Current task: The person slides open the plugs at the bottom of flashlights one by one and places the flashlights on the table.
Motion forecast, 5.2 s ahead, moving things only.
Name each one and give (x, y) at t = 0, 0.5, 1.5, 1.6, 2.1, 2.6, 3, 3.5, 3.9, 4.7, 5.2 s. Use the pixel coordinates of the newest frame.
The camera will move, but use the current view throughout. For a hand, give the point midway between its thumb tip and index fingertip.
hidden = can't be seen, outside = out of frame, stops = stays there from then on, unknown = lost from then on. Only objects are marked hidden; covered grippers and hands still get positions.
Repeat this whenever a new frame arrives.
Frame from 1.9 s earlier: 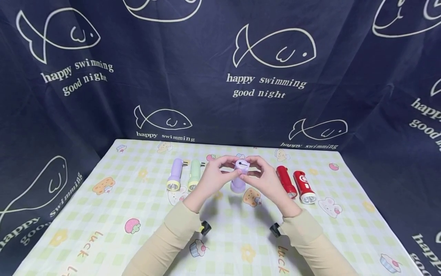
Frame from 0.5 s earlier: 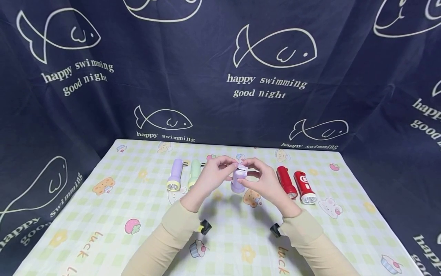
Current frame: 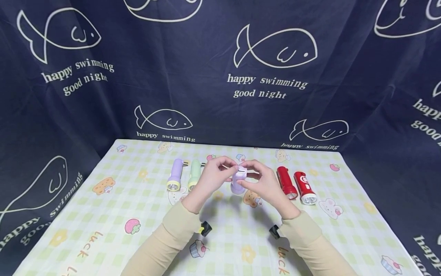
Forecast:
purple flashlight with yellow rim: (239, 179) (239, 179) (238, 180) (238, 181) (238, 179) (239, 174) (238, 175) (238, 176) (237, 176) (235, 170) (234, 169)
left hand: (242, 167) (241, 167) (242, 171) (243, 171) (242, 166) (241, 162) (241, 166) (241, 168) (241, 168) (236, 161) (236, 160)
right hand: (243, 174) (243, 174) (242, 175) (242, 175) (242, 172) (245, 164) (246, 162) (245, 161) (245, 161) (243, 169) (242, 170)

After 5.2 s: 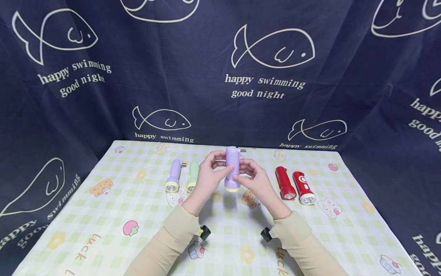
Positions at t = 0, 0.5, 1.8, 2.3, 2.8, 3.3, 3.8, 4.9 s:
purple flashlight with yellow rim: (232, 169) (232, 166) (234, 161) (229, 160) (226, 163) (223, 167) (221, 170) (216, 175)
left hand: (234, 160) (232, 161) (234, 169) (230, 167) (227, 169) (225, 173) (222, 175) (220, 183)
right hand: (240, 170) (239, 168) (240, 162) (238, 165) (234, 169) (232, 173) (228, 176) (224, 181)

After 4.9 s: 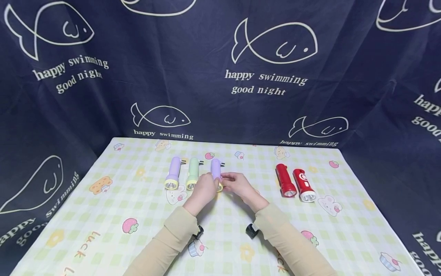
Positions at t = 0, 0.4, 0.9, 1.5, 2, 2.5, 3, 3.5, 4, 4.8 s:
left hand: (220, 181) (220, 181) (219, 179) (234, 170) (251, 164) (266, 167) (274, 175) (282, 182) (287, 188) (286, 187)
right hand: (224, 179) (224, 180) (229, 179) (246, 170) (268, 164) (283, 168) (288, 173) (291, 175) (291, 178) (287, 174)

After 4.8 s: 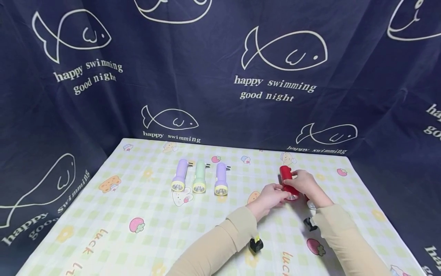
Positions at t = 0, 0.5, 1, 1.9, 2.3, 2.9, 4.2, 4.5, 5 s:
plain red flashlight: (288, 182) (284, 180) (280, 178) (271, 171) (268, 172) (265, 173) (259, 176) stops
left hand: (293, 193) (289, 187) (284, 184) (273, 177) (271, 178) (267, 172) (262, 170) (261, 171) (259, 173)
right hand: (294, 179) (290, 175) (285, 174) (278, 170) (275, 171) (271, 171) (267, 168) stops

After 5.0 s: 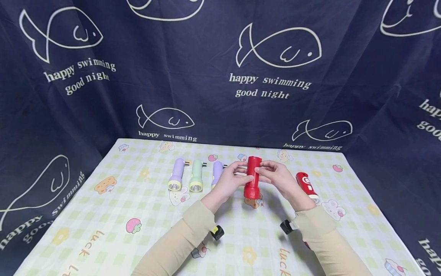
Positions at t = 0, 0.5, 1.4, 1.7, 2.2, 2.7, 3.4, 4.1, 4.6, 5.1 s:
left hand: (255, 171) (253, 166) (252, 163) (252, 164) (253, 169) stops
right hand: (261, 167) (258, 168) (256, 170) stops

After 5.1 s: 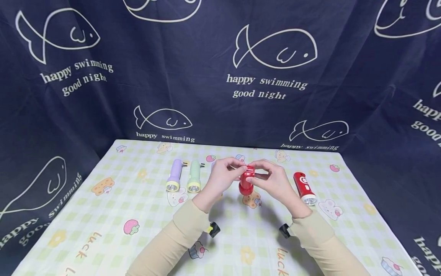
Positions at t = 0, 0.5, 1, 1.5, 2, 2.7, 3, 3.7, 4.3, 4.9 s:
right hand: (253, 173) (251, 173) (251, 174) (249, 174) (251, 170) (254, 165) (255, 164) (254, 164) (251, 168) (252, 168)

